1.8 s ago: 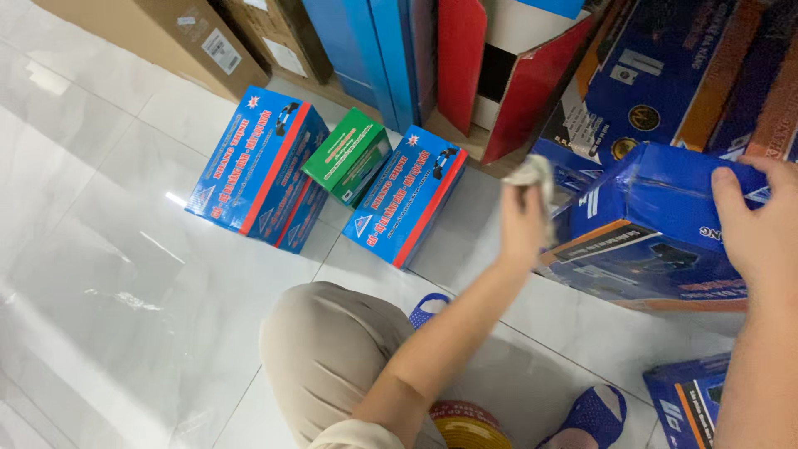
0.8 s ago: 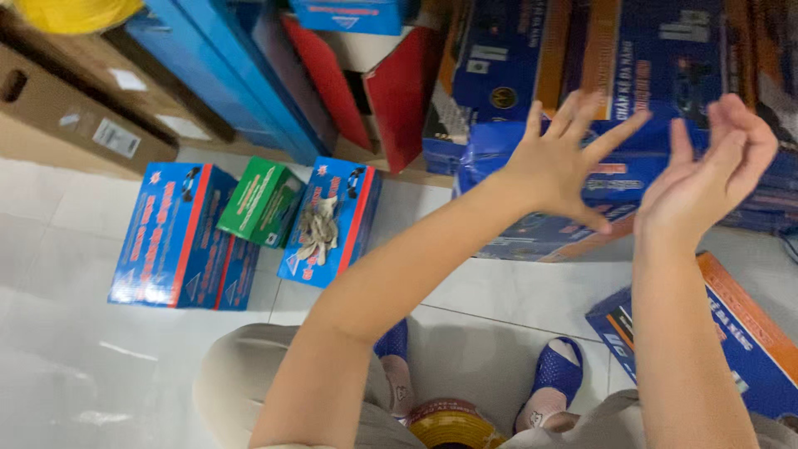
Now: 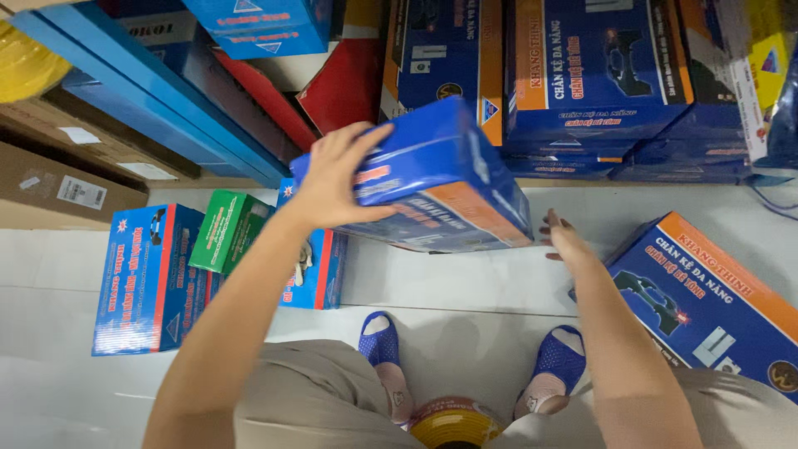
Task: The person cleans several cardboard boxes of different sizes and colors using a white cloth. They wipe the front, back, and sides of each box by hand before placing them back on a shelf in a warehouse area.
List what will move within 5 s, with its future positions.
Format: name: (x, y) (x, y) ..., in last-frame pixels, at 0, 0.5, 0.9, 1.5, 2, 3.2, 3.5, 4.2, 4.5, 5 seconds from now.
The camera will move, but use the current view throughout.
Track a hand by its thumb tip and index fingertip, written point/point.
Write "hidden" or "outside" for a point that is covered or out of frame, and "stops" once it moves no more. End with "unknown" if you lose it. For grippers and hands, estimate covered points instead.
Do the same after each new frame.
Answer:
blue and orange Khang Thinh box: (418, 181) (392, 192) (383, 199) (432, 225) (610, 277) (712, 353) (738, 366) (689, 305) stops
blue and orange Khang Thinh box: (446, 60) (446, 60) (446, 60) (446, 60) (446, 60) (446, 60) (446, 60) (446, 60) (452, 86) (447, 94)
left hand: (391, 217)/(386, 130) (303, 224)/(282, 144) (301, 223)/(272, 153) (326, 220)/(308, 176) (520, 206)/(520, 189) (669, 242)/(641, 217) (635, 226)/(624, 210) (384, 171)/(365, 159) (395, 168)/(372, 165) (385, 164)/(402, 175)
right hand: (550, 213)/(543, 222) (536, 192)/(513, 185) (538, 185)/(494, 184) (625, 162)/(563, 177) outside outside outside (467, 189)/(478, 180) (477, 153)/(480, 171) (484, 148)/(471, 164)

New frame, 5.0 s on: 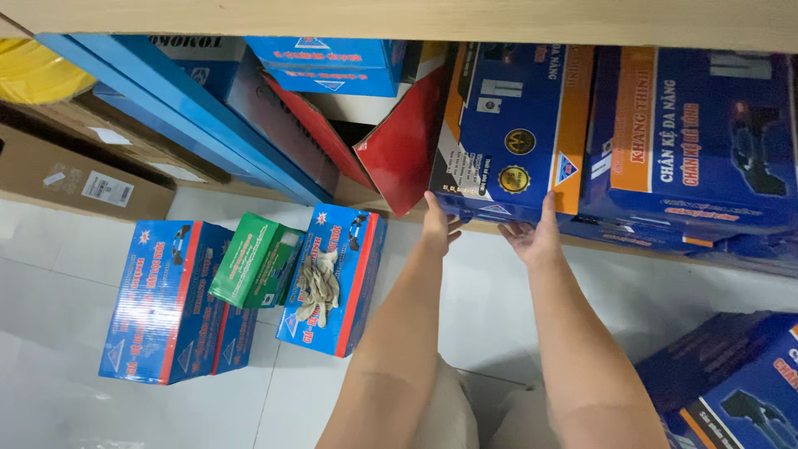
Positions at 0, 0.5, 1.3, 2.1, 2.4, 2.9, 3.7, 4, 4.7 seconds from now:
blue and orange Khang Thinh box: (514, 127) (507, 125) (515, 129) (520, 140) (509, 138) (514, 125) (536, 129) (537, 119) (537, 119)
blue and orange Khang Thinh box: (704, 135) (704, 135) (704, 135) (704, 135) (704, 135) (704, 135) (704, 135) (738, 126) (746, 125)
left hand: (429, 193)/(444, 202) (426, 187)/(447, 190) (432, 188)/(423, 198) (349, 297)/(342, 291) (369, 279)/(355, 258) (513, 239)/(535, 217) (571, 211)/(557, 162) (642, 186)/(597, 164) (649, 172)/(591, 164)
right hand: (550, 193)/(527, 203) (544, 195)/(527, 199) (541, 214)/(522, 215) (458, 218)/(470, 203) (543, 199)/(541, 213) (536, 223)/(525, 226) (645, 199)/(606, 207) (759, 191)/(702, 195) (745, 184)/(700, 187)

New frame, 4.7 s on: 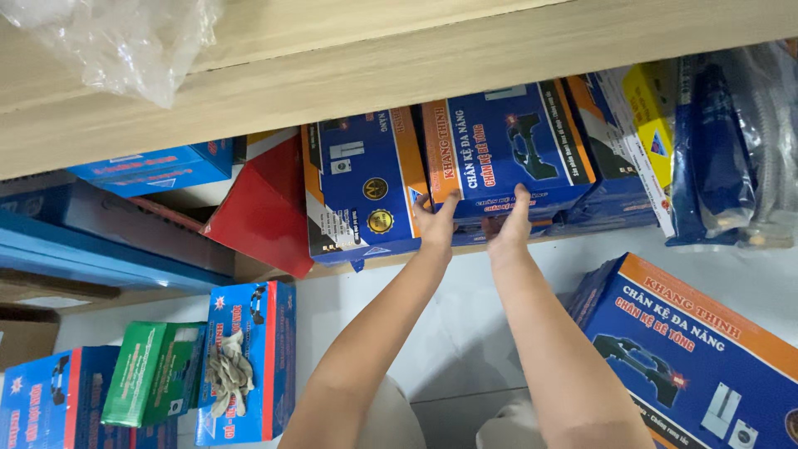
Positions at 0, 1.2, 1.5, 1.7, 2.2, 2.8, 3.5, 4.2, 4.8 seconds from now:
dirty white cloth: (229, 373) (229, 373) (229, 373) (229, 373) (229, 373) (243, 361) (257, 349) (260, 347) (393, 257)
blue and orange Khang Thinh box: (505, 143) (425, 185) (423, 187) (429, 182) (422, 172) (425, 190) (435, 197) stops
left hand: (458, 191)/(427, 194) (329, 246)/(325, 242) (345, 252)/(328, 244) (349, 264)/(329, 241) (336, 246)/(303, 231) (302, 283)/(302, 259) (274, 380)/(275, 351) (256, 367)/(255, 355) (364, 305)/(350, 248)
right hand: (522, 184)/(504, 192) (330, 298)/(323, 293) (440, 249)/(465, 222) (462, 255)/(499, 238) (441, 256)/(444, 248) (360, 328)/(392, 316) (306, 375)/(309, 355) (311, 360)/(311, 342) (402, 245)/(389, 239)

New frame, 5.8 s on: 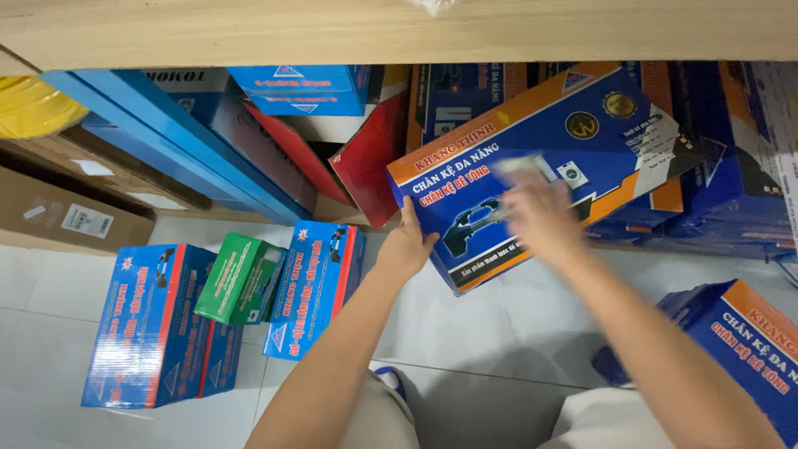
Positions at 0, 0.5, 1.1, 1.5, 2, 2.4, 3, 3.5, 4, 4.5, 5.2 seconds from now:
dirty white cloth: (526, 175) (437, 209) (421, 217) (641, 149) (543, 177) (533, 166) (669, 126) (478, 180) (676, 115) (464, 173) (417, 178)
blue and orange Khang Thinh box: (542, 172) (533, 176) (540, 179) (538, 188) (534, 180) (540, 192) (541, 186) (539, 190) (538, 194) (537, 196) (550, 190)
left hand: (434, 233)/(400, 199) (435, 218)/(394, 201) (451, 269)/(396, 202) (454, 273)/(396, 193) (450, 273)/(414, 189) (453, 276)/(420, 189) (466, 287)/(429, 196) (459, 298)/(429, 213) (462, 297)/(432, 215) (457, 297)/(429, 218) (461, 293)/(419, 215)
right hand: (517, 222)/(513, 205) (456, 233)/(450, 227) (426, 245)/(413, 207) (590, 165)/(586, 161) (539, 204)/(535, 178) (525, 196)/(524, 180) (634, 145)/(670, 115) (488, 226)/(474, 193) (627, 143)/(663, 110) (464, 212)/(456, 176) (420, 205)/(407, 175)

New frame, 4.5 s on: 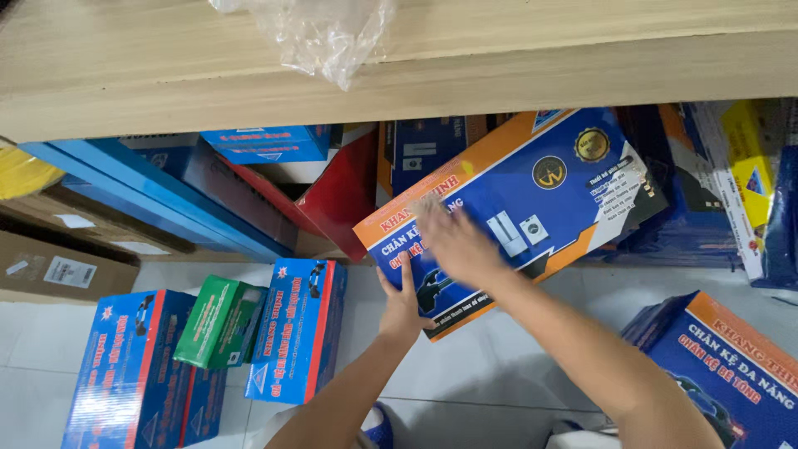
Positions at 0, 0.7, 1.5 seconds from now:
dirty white cloth: (428, 210) (385, 216) (429, 222)
left hand: (434, 329)/(401, 252) (437, 326)/(390, 250) (434, 308)/(370, 234)
right hand: (433, 246)/(423, 211) (391, 241)/(376, 212) (427, 256)/(421, 229)

